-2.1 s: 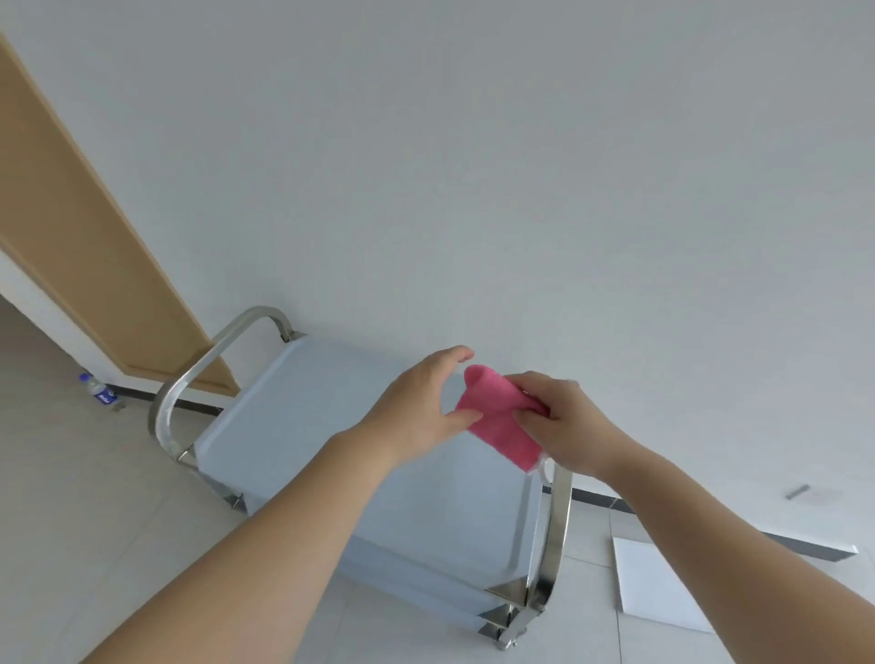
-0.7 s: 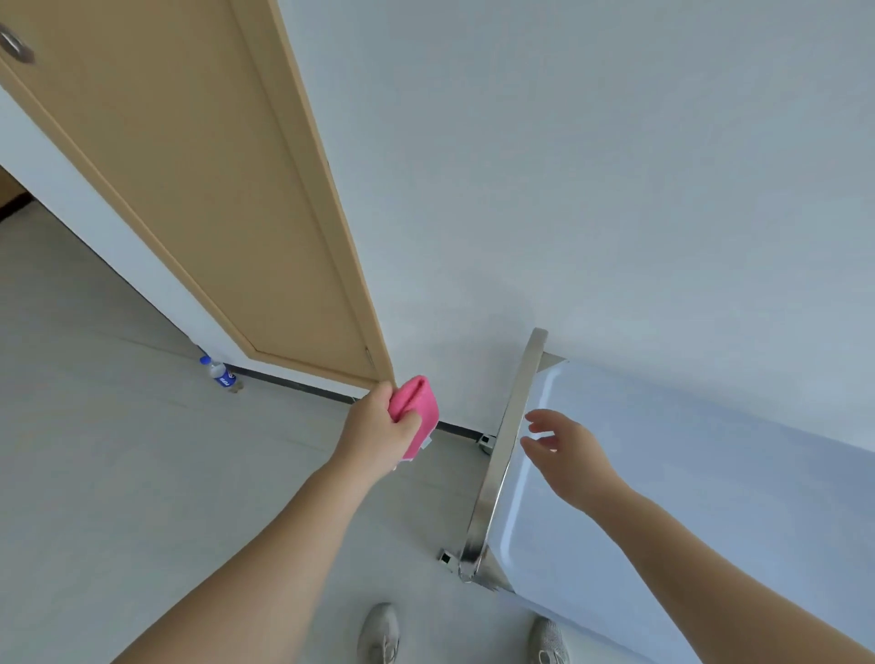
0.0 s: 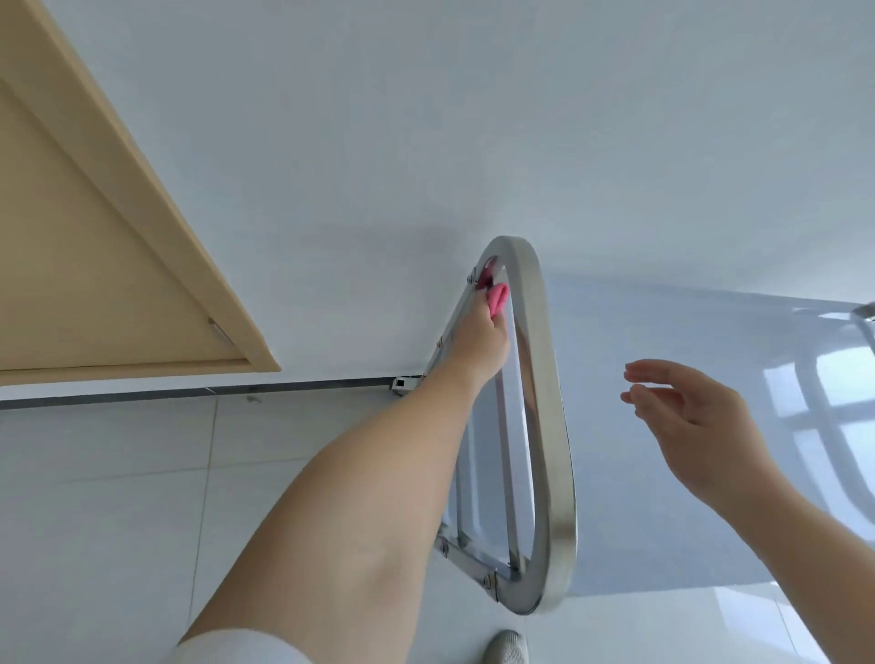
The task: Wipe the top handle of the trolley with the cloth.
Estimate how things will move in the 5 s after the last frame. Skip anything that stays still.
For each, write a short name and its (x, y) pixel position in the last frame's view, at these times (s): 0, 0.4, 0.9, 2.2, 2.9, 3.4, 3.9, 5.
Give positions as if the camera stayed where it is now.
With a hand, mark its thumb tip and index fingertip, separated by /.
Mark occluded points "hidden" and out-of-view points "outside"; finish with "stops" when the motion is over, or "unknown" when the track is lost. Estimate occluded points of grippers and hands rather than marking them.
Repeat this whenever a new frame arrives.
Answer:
pink cloth: (496, 297) (498, 342) (504, 480) outside (583, 552) (578, 514) (546, 370) (576, 416)
left hand: (502, 302)/(508, 289) (504, 354)/(527, 341) (512, 495)/(515, 450) (582, 601)/(596, 642) (579, 556)/(530, 514) (572, 459)/(534, 475) (553, 301)/(512, 344) (556, 348)/(548, 402)
right hand: (636, 390)/(627, 375) (645, 380)/(629, 364) (634, 405)/(616, 387) outside (643, 526)/(631, 510) (726, 509)/(715, 502) (729, 411)/(718, 402) (732, 389)/(725, 385)

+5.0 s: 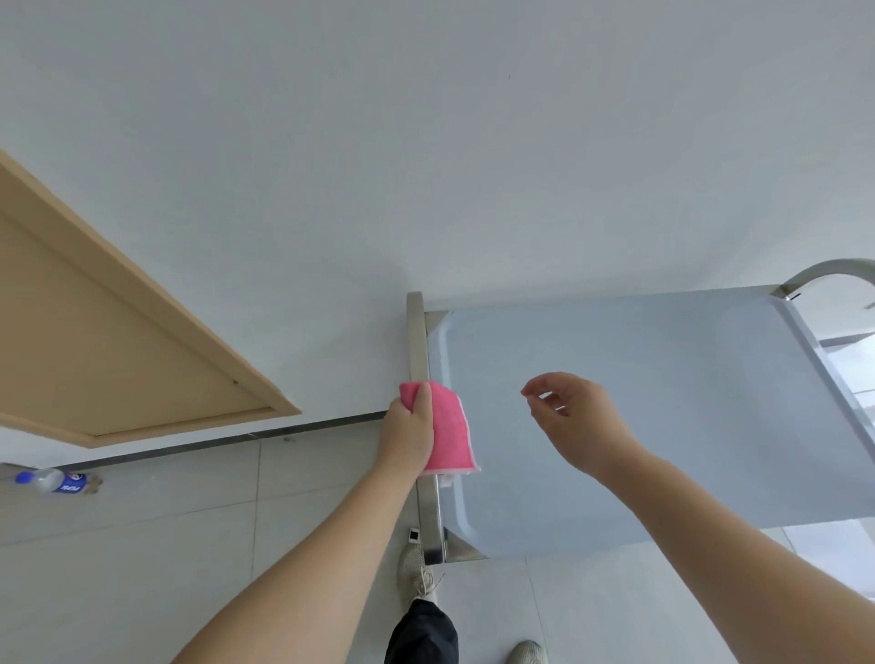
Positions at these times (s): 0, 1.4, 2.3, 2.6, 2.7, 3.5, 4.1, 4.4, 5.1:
pink cloth: (443, 429) outside outside outside outside (843, 247) outside outside outside
left hand: (424, 381)/(423, 420) outside outside outside outside (846, 346)/(844, 332) (855, 333)/(860, 320) outside outside
right hand: (535, 398)/(522, 396) outside outside outside outside (850, 254)/(863, 266) outside outside outside

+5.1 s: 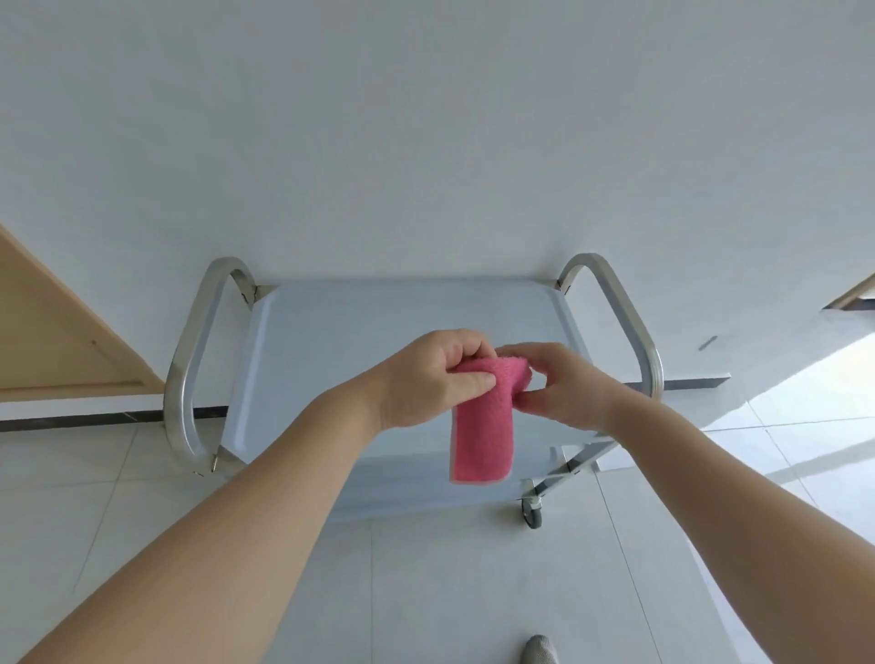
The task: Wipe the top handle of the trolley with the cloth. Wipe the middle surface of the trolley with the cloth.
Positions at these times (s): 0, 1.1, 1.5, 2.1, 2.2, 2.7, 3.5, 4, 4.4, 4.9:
pink cloth: (484, 415) (503, 483) (512, 461) (501, 463) (501, 464) (505, 465) (521, 386) (501, 431) (485, 472) (493, 409)
left hand: (490, 378)/(494, 384) (477, 473)/(473, 464) (472, 469)/(473, 468) (461, 477)/(458, 479) (462, 476)/(460, 478) (462, 478)/(463, 478) (456, 484)/(451, 477) (457, 481)/(453, 479) (451, 488)/(450, 474) (447, 475)/(439, 474)
right hand: (513, 400)/(489, 384) (540, 471)/(518, 462) (528, 457)/(511, 449) (506, 475)/(496, 454) (506, 475)/(495, 453) (508, 471)/(495, 452) (515, 385)/(515, 369) (495, 429)/(490, 411) (485, 474)/(475, 452) (492, 413)/(487, 395)

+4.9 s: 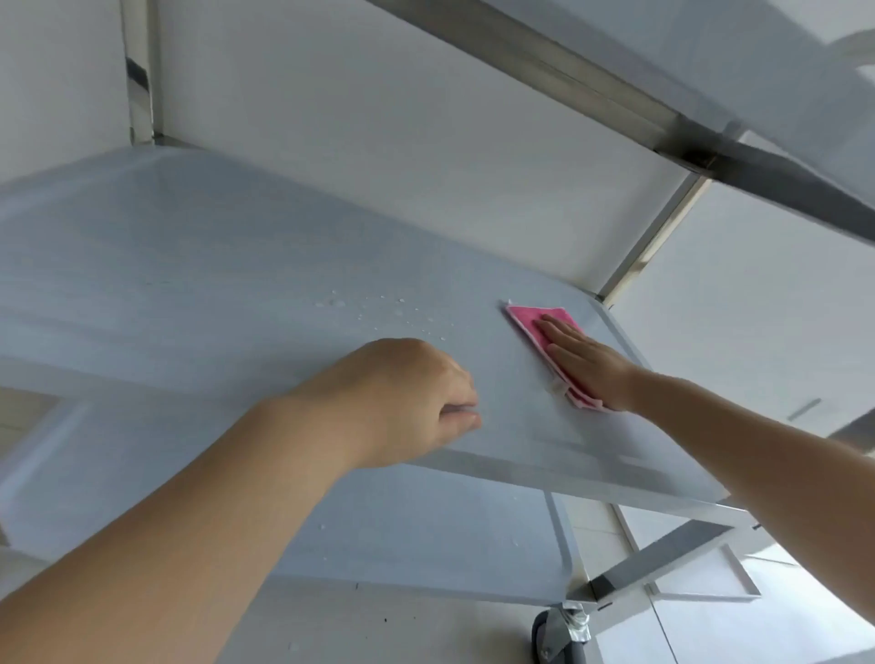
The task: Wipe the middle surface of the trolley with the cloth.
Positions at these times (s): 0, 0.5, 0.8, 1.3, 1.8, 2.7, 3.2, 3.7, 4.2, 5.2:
pink cloth: (555, 349) (556, 295) (540, 318) (524, 429) (488, 391) (476, 273) (394, 340) (372, 385) (339, 366) (362, 242)
left hand: (477, 408)/(444, 414) (464, 391)/(427, 409) (464, 386)/(420, 401) (469, 378)/(432, 397) (298, 321)/(297, 324) (281, 315)/(234, 346) (251, 289)/(210, 339) (210, 281)/(210, 304) (113, 277)/(119, 291) (98, 293)/(117, 281)
right hand: (553, 355)/(545, 321) (545, 303)/(541, 288) (523, 323)/(527, 310) (516, 427)/(485, 373) (477, 396)/(443, 351) (459, 279)/(453, 258) (385, 341)/(367, 293) (366, 388)/(338, 329) (327, 370)/(286, 316) (338, 255)/(327, 226)

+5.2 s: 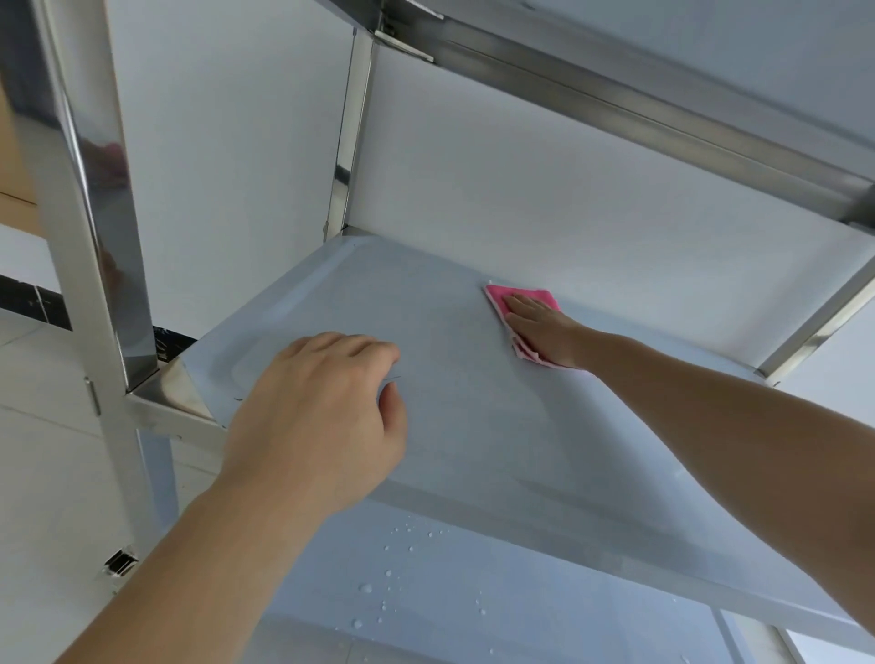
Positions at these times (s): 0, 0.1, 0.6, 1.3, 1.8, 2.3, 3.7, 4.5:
pink cloth: (528, 322) (514, 335) (478, 463) (454, 398) (459, 282) (403, 315) (390, 253) (310, 306)
left hand: (376, 395)/(377, 380) (377, 392)/(373, 385) (384, 360)/(381, 339) (286, 365)/(313, 369) (281, 363)/(302, 365) (295, 355)/(296, 342) (249, 448)/(263, 421) (233, 454)/(248, 412)
right hand: (505, 335)/(491, 305) (498, 346)/(483, 321) (454, 453)/(433, 387) (447, 407)/(416, 353) (440, 291)/(433, 271) (370, 325)/(387, 324) (370, 261)/(363, 246) (294, 331)/(315, 312)

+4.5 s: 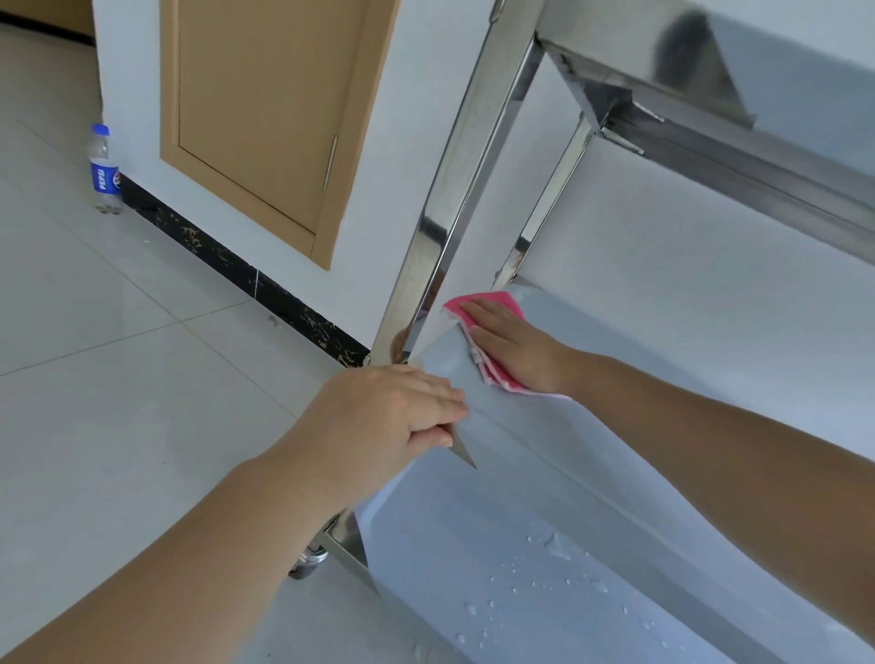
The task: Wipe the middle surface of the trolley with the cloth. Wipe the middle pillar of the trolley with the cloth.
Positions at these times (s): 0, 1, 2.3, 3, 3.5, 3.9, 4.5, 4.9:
pink cloth: (492, 340) (467, 439) (448, 392) (449, 188) (501, 83) (484, 117) (403, 324) (381, 410)
left hand: (444, 445)/(464, 416) (331, 444)/(367, 441) (395, 343)/(359, 336) (482, 201)/(423, 88) (571, 79)/(480, 24) (535, 106)/(472, 102) (436, 324)/(397, 311) (427, 398)/(363, 317)
right hand: (477, 357)/(491, 345) (414, 438)/(415, 358) (484, 399)/(493, 385) (555, 338)/(567, 295) (700, 514)/(710, 497) (659, 470)/(661, 466) (691, 516)/(687, 521) (678, 571)/(683, 574)

